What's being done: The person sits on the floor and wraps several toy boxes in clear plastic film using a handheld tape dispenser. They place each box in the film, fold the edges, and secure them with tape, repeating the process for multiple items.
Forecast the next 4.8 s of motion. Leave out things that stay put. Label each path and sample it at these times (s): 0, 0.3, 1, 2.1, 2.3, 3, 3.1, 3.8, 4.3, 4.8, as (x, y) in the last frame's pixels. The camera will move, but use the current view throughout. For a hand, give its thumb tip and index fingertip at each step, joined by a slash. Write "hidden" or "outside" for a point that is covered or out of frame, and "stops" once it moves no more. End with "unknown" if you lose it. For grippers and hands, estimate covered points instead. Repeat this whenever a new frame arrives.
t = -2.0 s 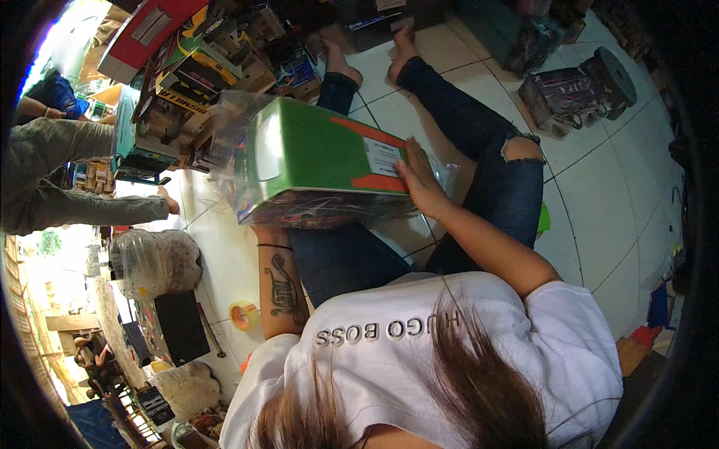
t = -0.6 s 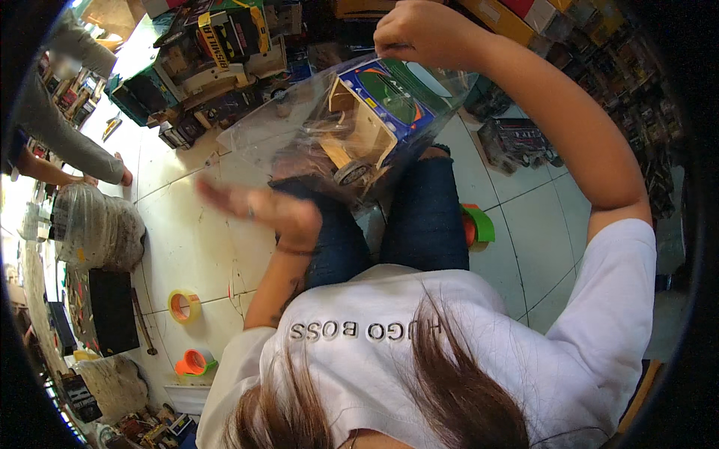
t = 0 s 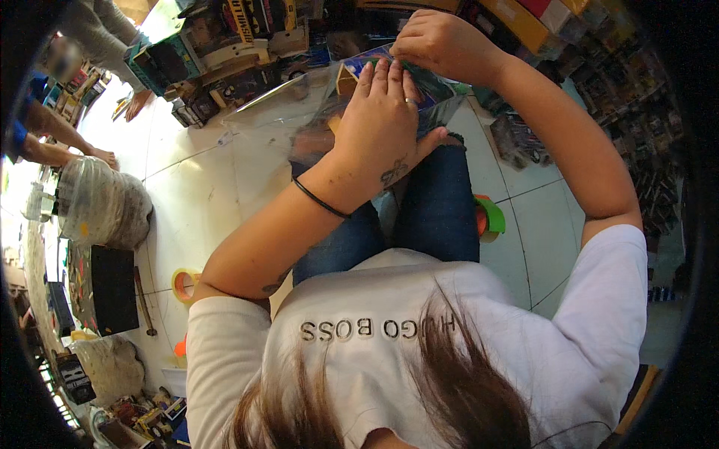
green wooden toy bus in clear plastic wrap: (388, 99) (381, 98) (392, 93) (376, 86) (376, 91) (387, 85) (387, 84) (381, 87) (384, 87) (397, 87)
left hand: (439, 132)/(403, 69) (419, 122)/(386, 68) (413, 120)/(406, 73) (423, 131)/(422, 90) (424, 125)/(410, 89) (413, 107)/(397, 85) (411, 104)/(397, 80) (421, 118)/(411, 86) (405, 104)/(400, 82) (407, 113)/(402, 85)
right hand: (407, 58)/(401, 48) (412, 67)/(396, 57) (420, 74)/(402, 64) (415, 77)/(404, 71) (418, 75)/(399, 66) (423, 79)/(396, 65) (423, 79)/(397, 65) (429, 71)/(405, 63) (427, 80)/(399, 66) (482, 214)/(502, 195)

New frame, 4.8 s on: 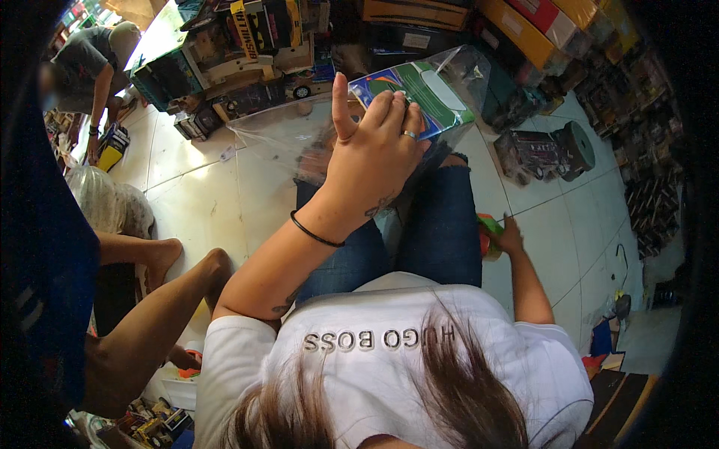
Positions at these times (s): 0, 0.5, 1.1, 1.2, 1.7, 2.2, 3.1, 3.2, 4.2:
green wooden toy bus in clear plastic wrap: (407, 112) (413, 108) (410, 114) (415, 119) (403, 111) (401, 111) (407, 118) (409, 118) (387, 131)
green and orange tape dispenser: (489, 237) (557, 108) (382, 30) (389, 32) (496, 51) (379, 24) (472, 249) (477, 260) (497, 212)
left hand: (416, 140)/(412, 110) (422, 141)/(417, 110) (424, 147)/(416, 119) (425, 152)/(418, 121) (413, 133)/(404, 104) (418, 152)/(408, 118) (414, 153)/(405, 120) (412, 153)/(404, 120) (263, 126)/(275, 117)
right hand: (485, 232)/(505, 213) (567, 120)/(566, 102) (380, 27)/(383, 21) (386, 28)/(388, 22) (494, 11)/outside (365, 17)/(375, 13) (494, 255)/(501, 198) (492, 268)/(500, 212) (447, 207)/(484, 177)

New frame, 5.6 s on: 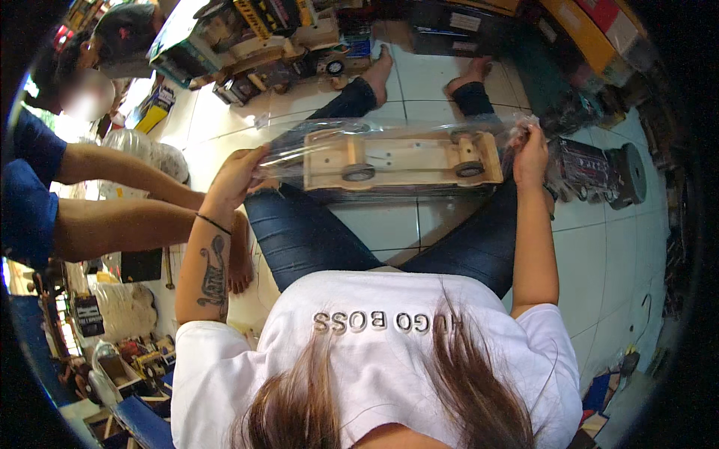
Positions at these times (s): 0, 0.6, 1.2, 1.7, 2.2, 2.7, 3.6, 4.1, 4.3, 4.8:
green wooden toy bus in clear plastic wrap: (401, 159) (396, 171) (397, 173) (390, 171) (391, 172) (394, 171) (397, 172) (398, 172) (398, 172) (407, 169)
left hand: (267, 140)/(268, 158) (279, 155)/(279, 156) (384, 148)/(382, 132) (372, 140)/(368, 139) (311, 163)/(308, 164) (372, 150)/(369, 140) (313, 168)/(315, 157) (380, 156)/(382, 139) (383, 141)/(381, 141) (385, 142)/(382, 144)
right hand: (531, 125)/(520, 120) (515, 145)/(514, 140) (419, 140)/(419, 125) (416, 128)/(418, 122) (393, 136)/(394, 132) (388, 135)/(390, 130) (397, 155)/(399, 149) (401, 146)/(406, 146) (402, 152)/(404, 142) (488, 132)/(491, 98)

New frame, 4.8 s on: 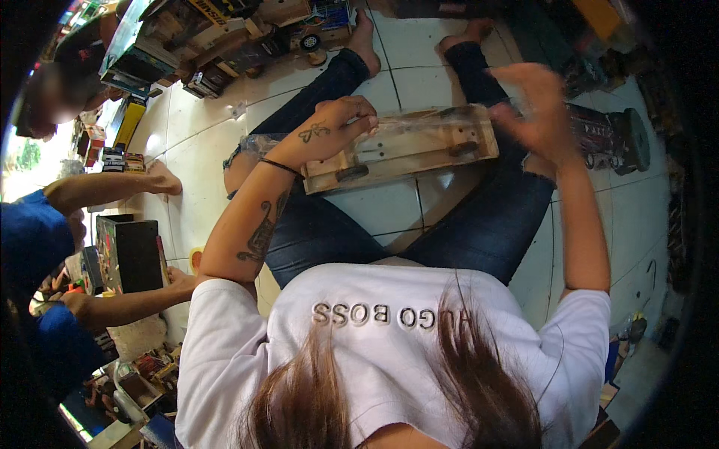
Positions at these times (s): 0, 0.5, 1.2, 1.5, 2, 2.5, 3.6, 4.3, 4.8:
left hand: (374, 121)/(370, 123) (232, 134)/(231, 135) (384, 119)/(377, 125) (384, 142)/(378, 134) (373, 141)/(367, 139) (326, 123)/(321, 103) (384, 141)/(379, 141) (216, 154)/(215, 153) (382, 136)/(376, 134)
right hand: (493, 105)/(494, 65) (399, 128)/(401, 125) (398, 136)/(397, 123) (422, 136)/(419, 128) (418, 144)/(409, 116) (395, 137)/(398, 132) (533, 117)/(533, 114) (398, 140)/(400, 135) (403, 135)/(401, 123)

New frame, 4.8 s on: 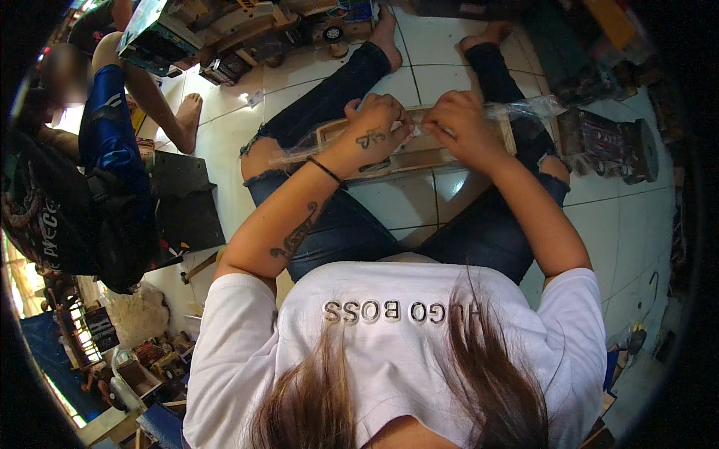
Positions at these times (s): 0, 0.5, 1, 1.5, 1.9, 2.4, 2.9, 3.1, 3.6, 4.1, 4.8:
green wooden toy bus in clear plastic wrap: (416, 143) (414, 141) (415, 139) (425, 135) (421, 138) (414, 136) (420, 139) (422, 140) (415, 136) (411, 128) (408, 131)
green and orange tape dispenser: hidden hidden hidden hidden hidden hidden hidden hidden (554, 206) (556, 194) (554, 80)
left hand: (406, 129)/(400, 126) (365, 157)/(360, 139) (398, 132)/(393, 119) (409, 133)/(407, 137) (409, 135)/(407, 131) (246, 135)/(245, 125) (402, 137)/(394, 136) (412, 137)/(410, 126) (414, 123)/(404, 125) (415, 121)/(404, 124) (414, 125)/(412, 124)
right hand: (429, 128)/(427, 117) (427, 141)/(428, 133) (427, 134)/(430, 132) (537, 121)/(539, 120) (423, 142)/(423, 129) (416, 135)/(424, 133) (424, 135)/(429, 131) (424, 135)/(430, 133) (534, 213)/(550, 213) (553, 190)/(582, 173) (563, 93)/(574, 67)

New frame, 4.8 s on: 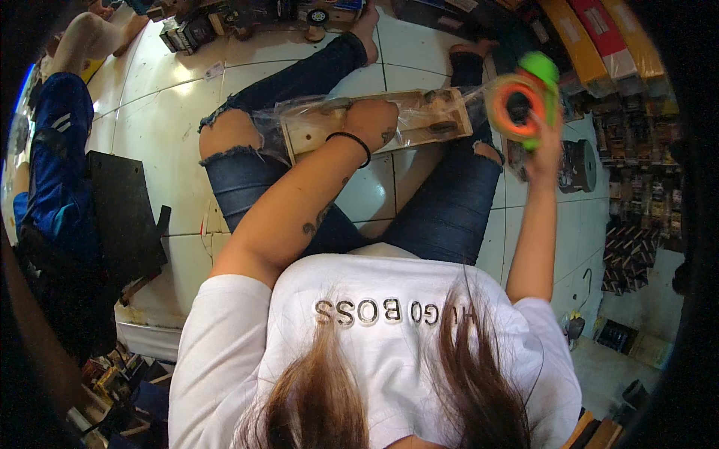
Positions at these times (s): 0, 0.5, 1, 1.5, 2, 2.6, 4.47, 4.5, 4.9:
green and orange tape dispenser: (524, 101) (416, 85) (466, 149) (456, 102) (448, 99) (405, 61) (506, 193) (526, 201) (500, 200)
left hand: (385, 120)/(381, 119) (390, 123)/(388, 123) (389, 122)/(389, 122) (383, 119)/(383, 116) (380, 120)/(374, 119) (382, 120)/(380, 118) (368, 111)/(364, 112) (368, 111)/(364, 111) (386, 96)/(380, 83)
right hand: (533, 114)/(545, 94) (402, 69)/(407, 61) (460, 128)/(466, 111) (482, 93)/(458, 91) (465, 91)/(464, 75) (385, 51)/(394, 54) (496, 205)/(510, 187) (518, 212)/(537, 198) (483, 184)/(507, 174)

